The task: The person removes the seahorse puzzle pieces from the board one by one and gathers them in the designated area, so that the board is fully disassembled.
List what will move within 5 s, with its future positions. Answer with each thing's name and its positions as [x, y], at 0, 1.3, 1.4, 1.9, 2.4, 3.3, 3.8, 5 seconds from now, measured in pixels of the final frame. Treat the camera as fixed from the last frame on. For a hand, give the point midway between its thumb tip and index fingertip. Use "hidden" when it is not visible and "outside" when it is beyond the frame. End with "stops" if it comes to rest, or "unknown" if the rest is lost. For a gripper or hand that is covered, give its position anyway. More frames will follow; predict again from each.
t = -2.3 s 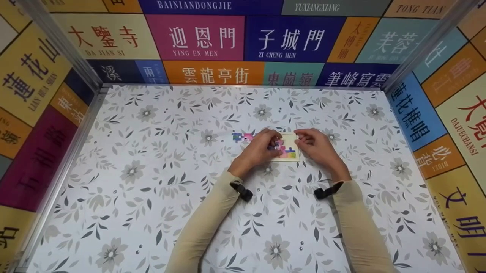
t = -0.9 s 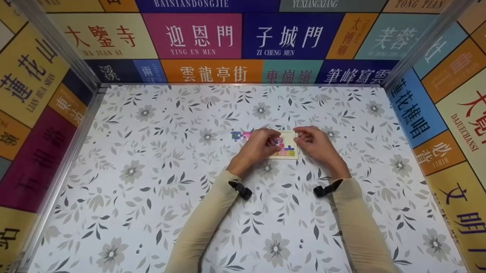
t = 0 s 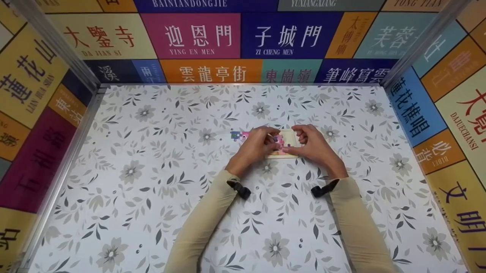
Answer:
pink seahorse body puzzle piece: [278, 140] [246, 140] [245, 141] [246, 145] [248, 145] hidden hidden hidden
left hand: [283, 135] [250, 138] [248, 139] [250, 143] [250, 144] [271, 142] [277, 141] [278, 140]

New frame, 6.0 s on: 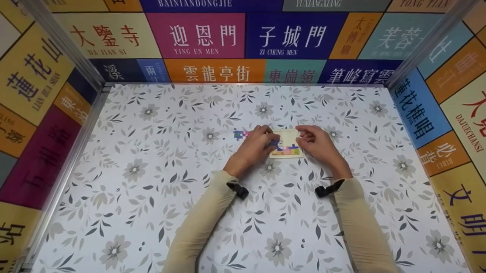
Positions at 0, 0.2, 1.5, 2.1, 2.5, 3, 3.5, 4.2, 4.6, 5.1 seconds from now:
dark blue edge puzzle piece: [275, 142] [275, 141] [240, 136] [236, 142] stops
left hand: [282, 139] [283, 137] [253, 133] [242, 141] [243, 145] [243, 143] [256, 145] [288, 147] [295, 145] [296, 147]

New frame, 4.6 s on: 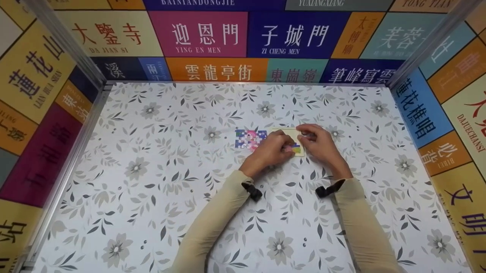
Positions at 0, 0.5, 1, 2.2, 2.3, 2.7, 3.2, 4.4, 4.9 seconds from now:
green and blue corner puzzle piece: [297, 149] [297, 149] [297, 149] [297, 149] [297, 149] [297, 149] [296, 148] [279, 147] [266, 148]
left hand: [297, 145] [298, 146] [298, 146] [299, 144] [299, 143] [300, 142] [300, 144] [282, 142] [269, 144]

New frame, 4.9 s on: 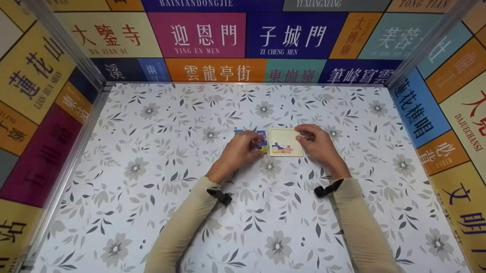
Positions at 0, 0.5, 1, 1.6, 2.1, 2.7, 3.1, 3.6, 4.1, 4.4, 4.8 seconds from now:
left hand: [268, 144] [268, 151] [268, 152] [268, 150] [269, 150] [274, 147] [288, 145] [290, 146] stops

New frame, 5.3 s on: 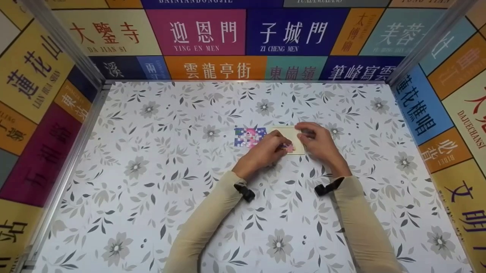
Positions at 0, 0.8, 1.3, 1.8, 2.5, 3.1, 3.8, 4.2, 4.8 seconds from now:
pink seahorse tail puzzle piece: [289, 146] [275, 138] [256, 133] [250, 144] [254, 153] [254, 153] hidden hidden hidden
left hand: [294, 144] [279, 135] [260, 130] [254, 142] [257, 153] [257, 151] [271, 145] [279, 142] [285, 144]

